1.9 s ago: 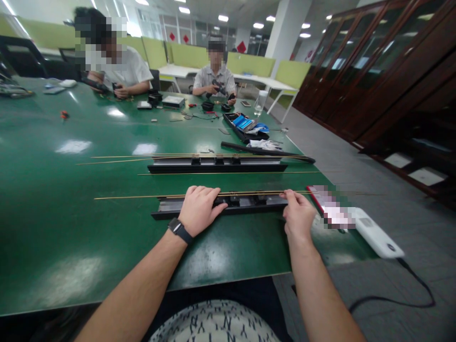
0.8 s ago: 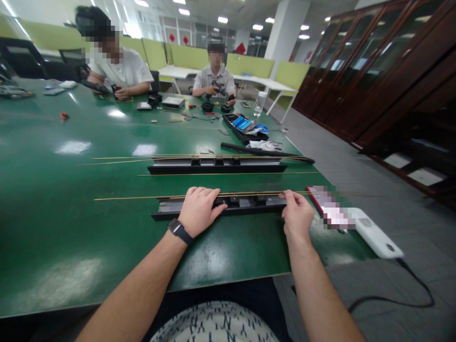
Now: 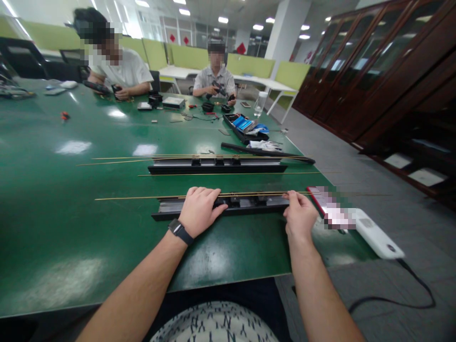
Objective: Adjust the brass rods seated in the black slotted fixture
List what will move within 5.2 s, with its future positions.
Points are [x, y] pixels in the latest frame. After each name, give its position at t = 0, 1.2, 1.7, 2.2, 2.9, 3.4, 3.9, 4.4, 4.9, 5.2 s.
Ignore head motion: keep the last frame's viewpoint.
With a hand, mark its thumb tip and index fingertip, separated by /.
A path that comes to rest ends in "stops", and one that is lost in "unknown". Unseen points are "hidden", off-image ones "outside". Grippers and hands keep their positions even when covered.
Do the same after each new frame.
right hand: [291, 189]/[288, 192] [291, 189]/[287, 192] [294, 190]/[290, 192] [293, 190]/[289, 192] [288, 190]/[284, 192] [286, 190]/[283, 193] [284, 190]/[281, 193] stops

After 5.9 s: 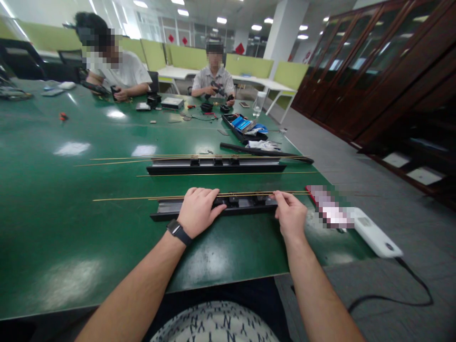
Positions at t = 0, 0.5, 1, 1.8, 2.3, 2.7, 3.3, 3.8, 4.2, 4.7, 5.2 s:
long thin brass rod: [260, 193] [258, 193] [255, 194] [250, 194] [248, 195] [247, 195] [245, 195] [243, 195] [243, 194] [241, 195] [237, 195]

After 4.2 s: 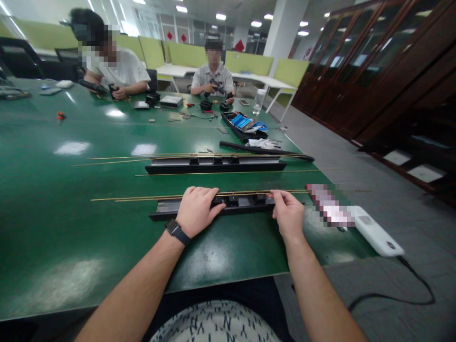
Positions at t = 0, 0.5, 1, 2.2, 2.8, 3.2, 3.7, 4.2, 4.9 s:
long thin brass rod: [242, 193] [240, 193] [237, 194] [231, 193] [229, 194] [229, 193] [228, 194] stops

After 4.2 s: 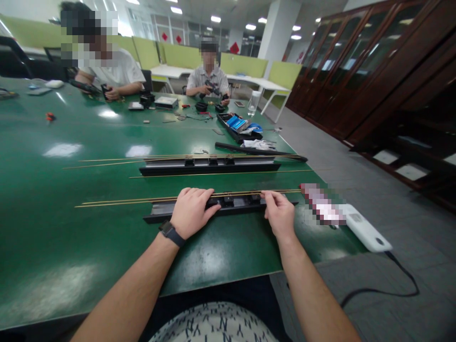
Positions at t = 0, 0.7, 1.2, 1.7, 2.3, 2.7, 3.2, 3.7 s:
long thin brass rod: [221, 195] [220, 195] [218, 195] [218, 195] [216, 196] [214, 196] stops

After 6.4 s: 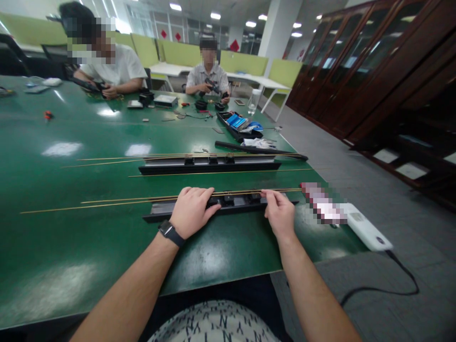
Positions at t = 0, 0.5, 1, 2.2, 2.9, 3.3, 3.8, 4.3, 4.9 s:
long thin brass rod: [197, 197] [195, 197] [192, 197] [188, 197] [185, 197] stops

